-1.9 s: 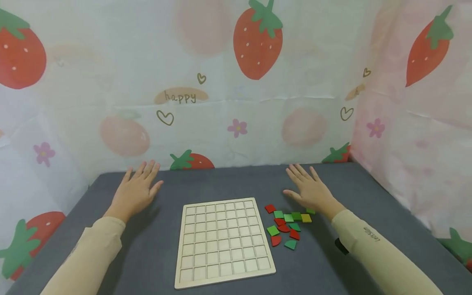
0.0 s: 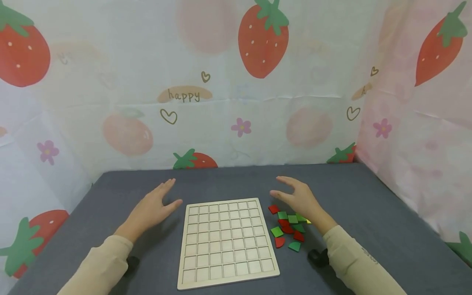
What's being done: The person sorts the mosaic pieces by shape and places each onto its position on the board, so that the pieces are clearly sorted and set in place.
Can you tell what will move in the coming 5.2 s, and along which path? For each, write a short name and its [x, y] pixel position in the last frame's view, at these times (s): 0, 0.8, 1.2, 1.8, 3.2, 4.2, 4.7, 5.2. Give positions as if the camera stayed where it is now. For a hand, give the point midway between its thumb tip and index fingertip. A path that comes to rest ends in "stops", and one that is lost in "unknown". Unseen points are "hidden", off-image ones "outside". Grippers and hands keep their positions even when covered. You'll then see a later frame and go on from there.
left hand: [180, 187] [182, 197] [183, 205] [187, 213] [186, 220] stops
right hand: [269, 183] [266, 183] [265, 181] [264, 192] [266, 207] [265, 206] [265, 203] [264, 203]

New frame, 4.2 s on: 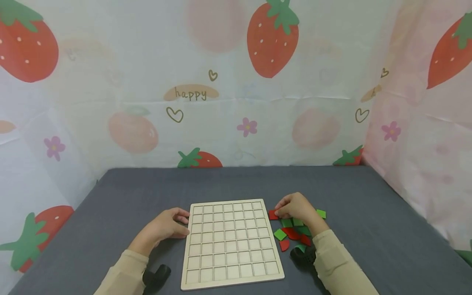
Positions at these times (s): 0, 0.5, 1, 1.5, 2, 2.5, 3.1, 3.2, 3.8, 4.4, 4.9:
red square tile: [274, 215] [274, 212] [271, 212] [266, 211] [259, 210] [252, 210] [246, 212] [245, 212] [239, 212] [233, 213] [227, 214]
right hand: [270, 208] [270, 204] [268, 204] [264, 203] [256, 203] [250, 203] [245, 204] [244, 204] [238, 204] [233, 205] [227, 206]

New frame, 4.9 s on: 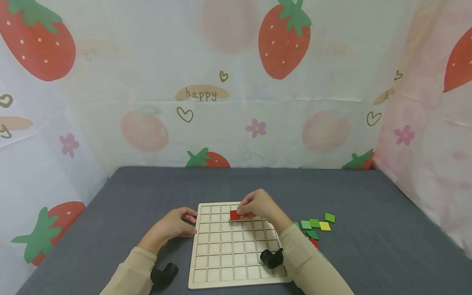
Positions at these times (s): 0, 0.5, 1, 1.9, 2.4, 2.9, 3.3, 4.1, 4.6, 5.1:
red square tile: [235, 215] [228, 217] [222, 218] [211, 221] [206, 224] [204, 225] stops
right hand: [235, 207] [228, 209] [222, 209] [212, 212] [208, 214] [207, 216] [207, 218] [220, 209] [231, 208] [240, 206]

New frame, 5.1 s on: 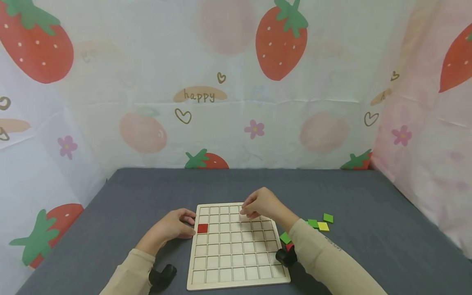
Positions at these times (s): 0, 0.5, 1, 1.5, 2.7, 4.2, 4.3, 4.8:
right hand: [238, 207] [250, 205] [262, 204] [272, 207] [283, 218] [286, 221] [286, 221] [280, 215]

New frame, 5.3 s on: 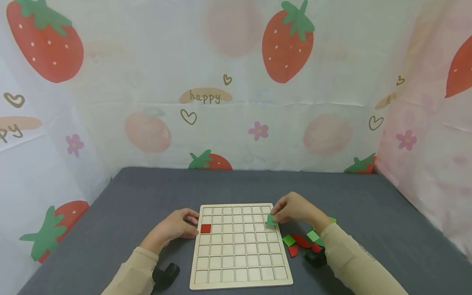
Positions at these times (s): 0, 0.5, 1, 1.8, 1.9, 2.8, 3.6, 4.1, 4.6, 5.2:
green square tile: [272, 220] [260, 222] [249, 222] [237, 224] [236, 223] [225, 225] [218, 226] stops
right hand: [266, 212] [256, 214] [246, 214] [234, 216] [233, 216] [224, 217] [217, 218] stops

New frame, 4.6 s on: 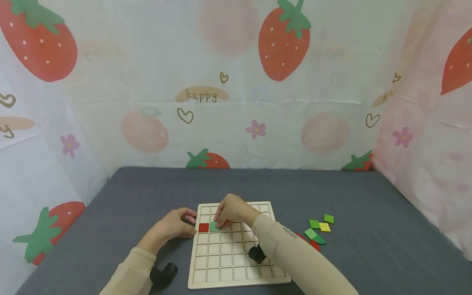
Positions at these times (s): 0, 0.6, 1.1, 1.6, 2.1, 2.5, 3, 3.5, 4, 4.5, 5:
right hand: [215, 219] [215, 220] [220, 215] [231, 212] [240, 212] [246, 212] [255, 213] [262, 213] [268, 214] [273, 217] [275, 222]

